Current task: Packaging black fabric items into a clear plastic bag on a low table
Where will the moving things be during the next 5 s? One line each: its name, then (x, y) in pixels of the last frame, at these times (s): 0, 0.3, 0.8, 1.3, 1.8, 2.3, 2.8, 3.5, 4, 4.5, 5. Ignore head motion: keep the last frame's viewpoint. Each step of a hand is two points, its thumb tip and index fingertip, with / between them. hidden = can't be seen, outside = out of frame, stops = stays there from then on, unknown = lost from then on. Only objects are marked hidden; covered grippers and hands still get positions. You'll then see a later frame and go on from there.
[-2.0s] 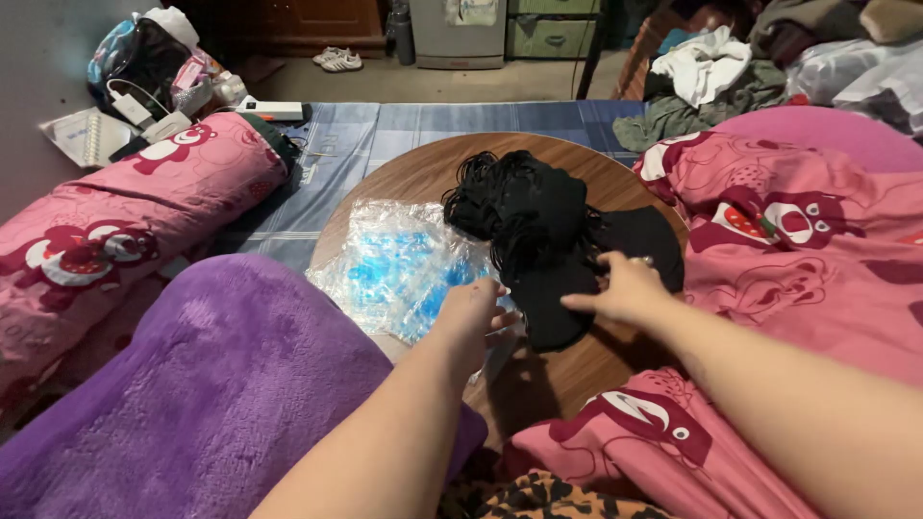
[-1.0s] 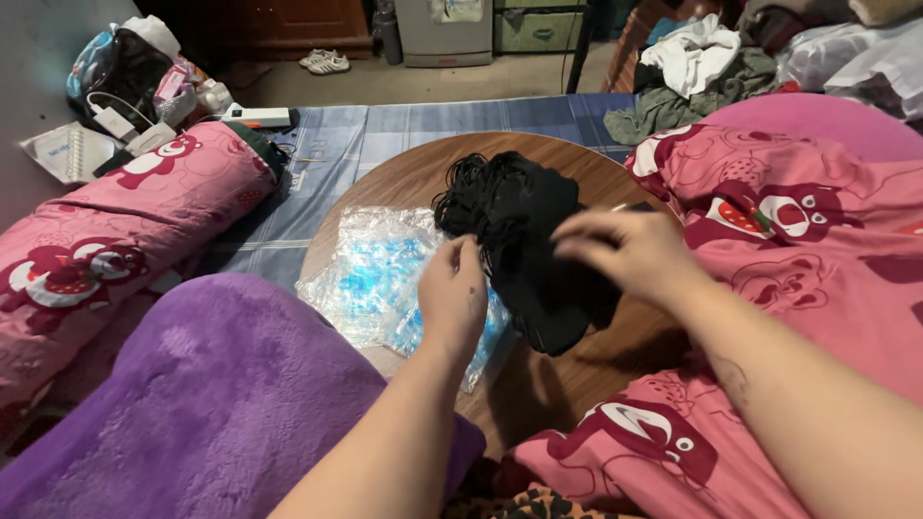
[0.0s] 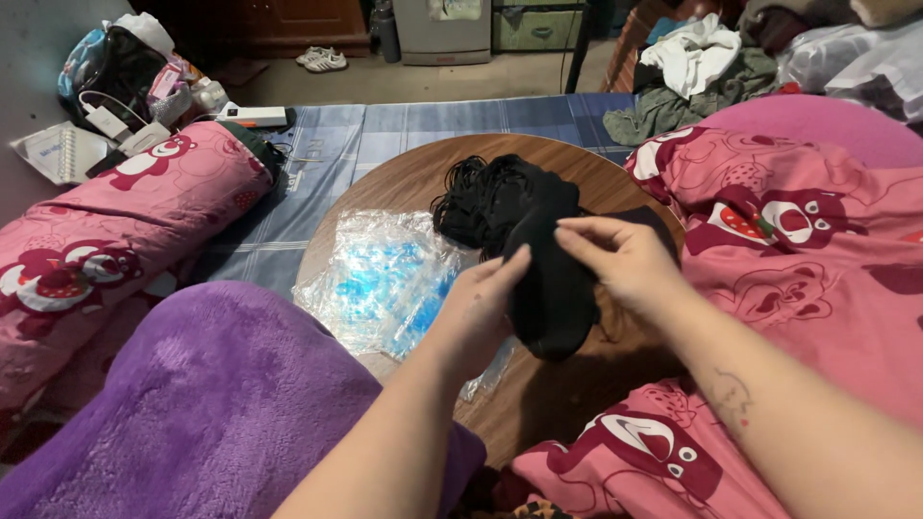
black face mask stack: (548, 277) (525, 274) (487, 260) (481, 254) (511, 267) (521, 265) (536, 278) (537, 286) (553, 310) stops
black face mask: hidden hidden (560, 294) (558, 288) (557, 294) (552, 266) hidden hidden hidden hidden hidden
left hand: (541, 244)/(550, 259) (516, 248)/(527, 275) (467, 236)/(476, 241) (458, 219)/(467, 232) (498, 250)/(501, 252) (514, 259)/(523, 271) (503, 224)/(524, 245) (528, 245)/(541, 269) (555, 272)/(558, 296) (566, 270)/(564, 297) (558, 272)/(562, 302)
right hand: (558, 228)/(559, 218) (560, 244)/(569, 263) (551, 327)/(614, 300) (584, 292)/(600, 275) (557, 271)/(551, 259) (570, 233)/(586, 221) (550, 252)/(552, 232) (540, 251)/(538, 223) (538, 245)/(534, 236) (542, 244)/(545, 229) (539, 245)/(542, 233)

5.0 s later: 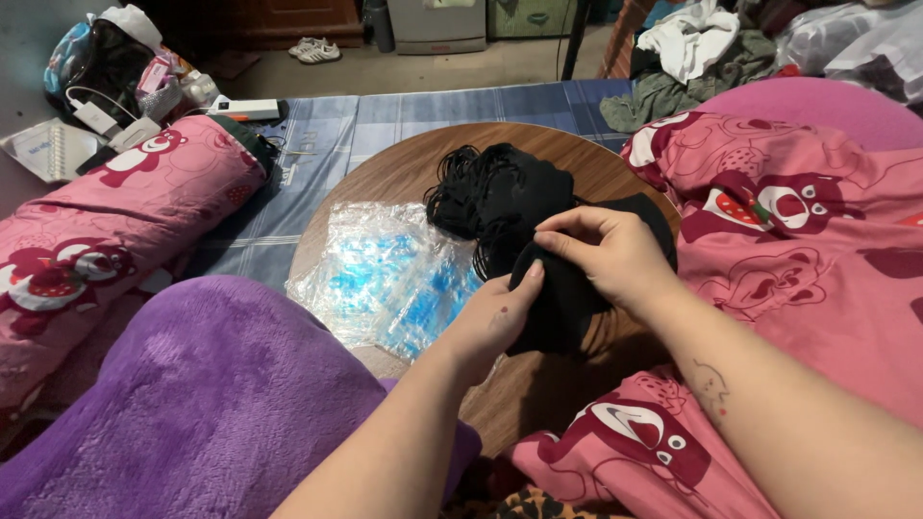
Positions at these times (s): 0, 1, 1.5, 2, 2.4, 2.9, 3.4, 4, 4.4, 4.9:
black face mask stack: (549, 296) (491, 259) (491, 260) (506, 264) (524, 279) (499, 255) (533, 266) (534, 277) (541, 291) (529, 276)
black face mask: hidden (554, 288) (564, 259) (564, 279) (564, 273) (544, 220) hidden hidden hidden hidden
left hand: (550, 261)/(556, 292) (462, 236)/(481, 258) (457, 235)/(482, 260) (481, 238)/(491, 264) (519, 254)/(524, 278) (490, 220)/(513, 256) (504, 218)/(534, 253) (541, 248)/(547, 275) (555, 265)/(551, 285) (536, 239)/(541, 276)
right hand: (532, 234)/(535, 223) (550, 312)/(586, 285) (591, 248)/(609, 235) (559, 241)/(565, 222) (560, 230)/(569, 204) (571, 202)/(577, 192) (539, 225)/(540, 202) (537, 237)/(533, 196) (516, 231)/(507, 217) (530, 238)/(535, 206)

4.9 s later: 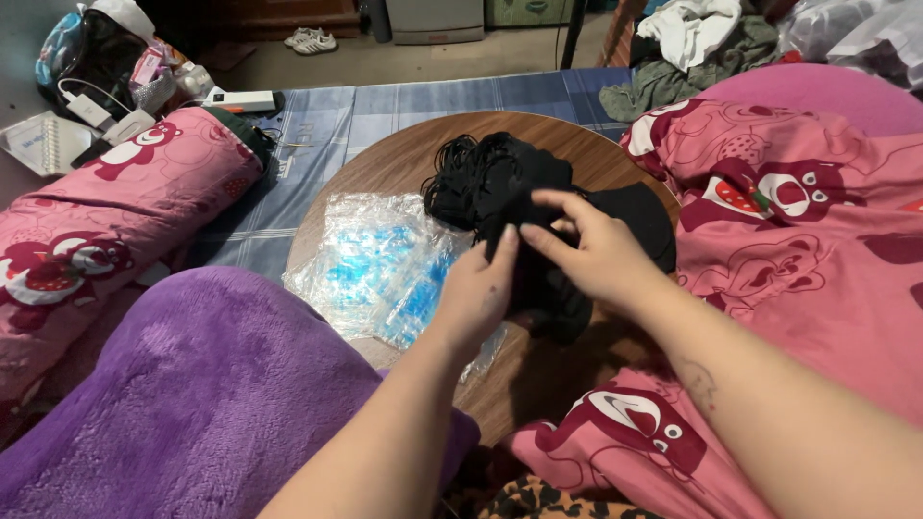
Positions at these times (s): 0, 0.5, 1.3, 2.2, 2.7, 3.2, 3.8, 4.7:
black face mask stack: (528, 265) (464, 229) (483, 242) (484, 241) (473, 235) (504, 245) (506, 240) (529, 259)
black face mask: hidden (543, 298) (559, 282) (574, 263) (577, 226) (557, 265) (555, 260) hidden
left hand: (534, 228)/(539, 266) (438, 209)/(456, 227) (453, 216)/(478, 244) (459, 217)/(481, 243) (444, 218)/(468, 243) (505, 227)/(512, 241) (520, 236)/(522, 254) (481, 190)/(520, 231)
right hand: (529, 228)/(534, 195) (543, 275)/(574, 265) (557, 297)/(597, 274) (580, 254)/(604, 242) (599, 190)/(606, 183) (553, 229)/(557, 217) (559, 212)/(570, 198) (542, 205)/(545, 190)

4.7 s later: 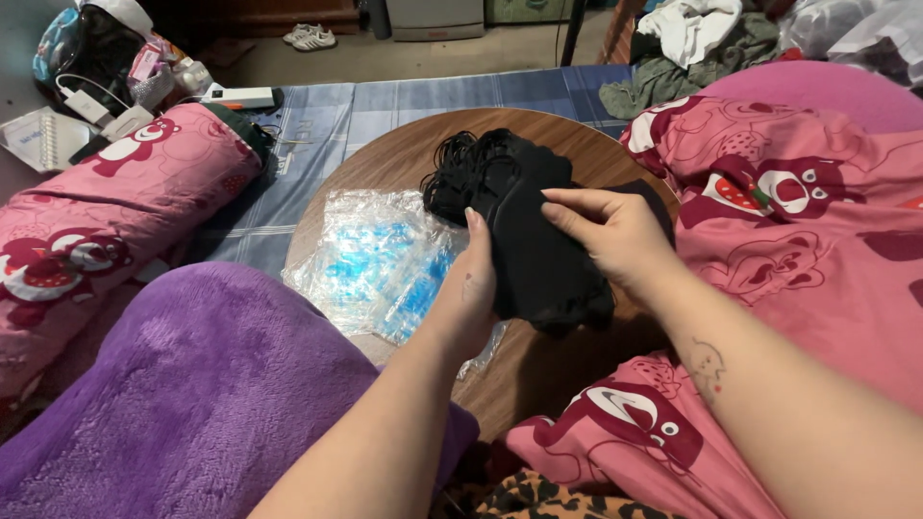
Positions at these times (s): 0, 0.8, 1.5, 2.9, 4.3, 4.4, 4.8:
black face mask stack: (531, 257) (535, 256) (535, 267) (482, 232) (484, 244) (485, 246) (475, 246)
black face mask: hidden hidden hidden (552, 278) (575, 210) (573, 206) (593, 191)
left hand: (483, 187)/(522, 229) (507, 205)/(537, 236) (551, 236)/(553, 268) (458, 206)/(483, 238) (455, 223)/(476, 258) (455, 225)/(475, 258) (451, 222)/(467, 256)
right hand: (544, 203)/(546, 187) (540, 210)/(542, 194) (537, 203)/(533, 174) (544, 307)/(584, 274) (598, 201)/(601, 190) (600, 197)/(597, 182) (612, 165)/(611, 147)

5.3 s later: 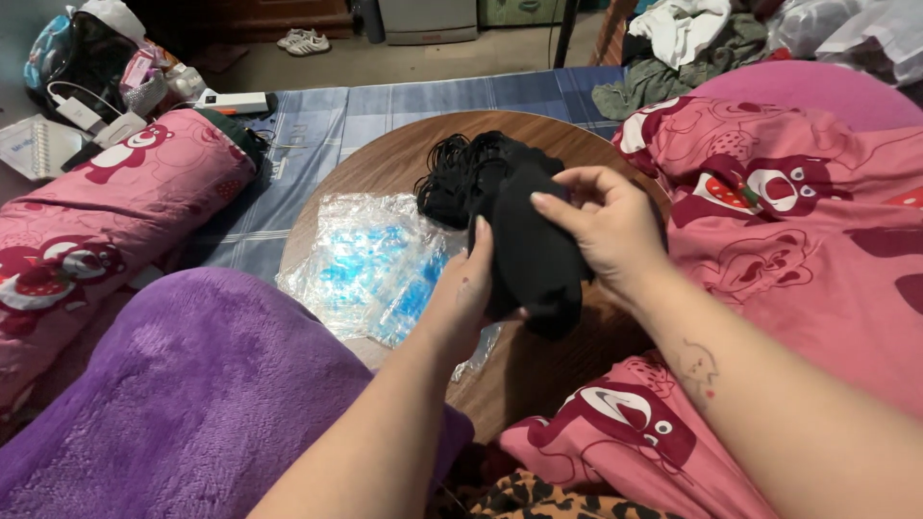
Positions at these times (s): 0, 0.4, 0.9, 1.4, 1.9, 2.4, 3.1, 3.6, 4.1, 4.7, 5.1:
black face mask stack: (502, 251) (525, 251) (529, 256) (529, 259) (518, 247) (528, 262) (507, 245) (457, 228) (472, 237) (477, 238) (492, 238)
black face mask: hidden hidden hidden hidden hidden hidden hidden (549, 282) (560, 279) (584, 210) (559, 257)
left hand: (488, 208)/(512, 247) (494, 202)/(529, 241) (520, 218)/(538, 248) (525, 218)/(541, 248) (502, 220)/(516, 247) (541, 230)/(535, 260) (495, 221)/(501, 249) (436, 214)/(453, 245) (456, 220)/(472, 251) (463, 225)/(468, 250) (488, 198)/(505, 238)
right hand: (539, 195)/(559, 175) (523, 211)/(538, 208) (523, 211)/(536, 227) (522, 210)/(538, 233) (545, 216)/(566, 236) (529, 226)/(525, 197) (520, 252)/(525, 203) (540, 299)/(575, 265) (556, 298)/(594, 261) (582, 198)/(596, 198) (543, 239)/(554, 229)

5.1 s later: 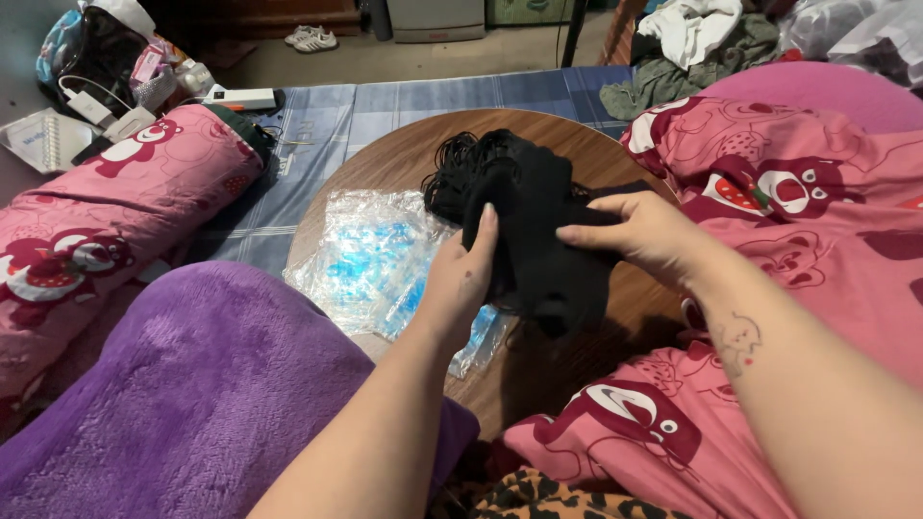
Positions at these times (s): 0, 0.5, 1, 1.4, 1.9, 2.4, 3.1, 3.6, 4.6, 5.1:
black face mask stack: (499, 236) (482, 235) (498, 242) (526, 250) (528, 253) (532, 260) (528, 261) (488, 228) stops
black face mask: (565, 257) (534, 238) (559, 214) hidden hidden hidden hidden hidden hidden hidden
black face mask: hidden hidden hidden hidden hidden hidden hidden (557, 296) (567, 272) (582, 239)
left hand: (496, 196)/(512, 236) (483, 211)/(495, 238) (482, 203)/(503, 241) (470, 190)/(505, 231) (518, 216)/(531, 247) (535, 229)/(539, 266) (529, 227)/(535, 280) (449, 194)/(479, 234) (460, 206)/(490, 243) (455, 209)/(481, 252)
right hand: (550, 238)/(561, 228) (562, 219)/(576, 221) (588, 180)/(593, 171) (543, 214)/(545, 197) (542, 215)/(542, 202) (531, 207)/(532, 188) (520, 222)/(535, 191) (547, 231)/(555, 231) (568, 303)/(600, 268) (592, 224)/(604, 220)

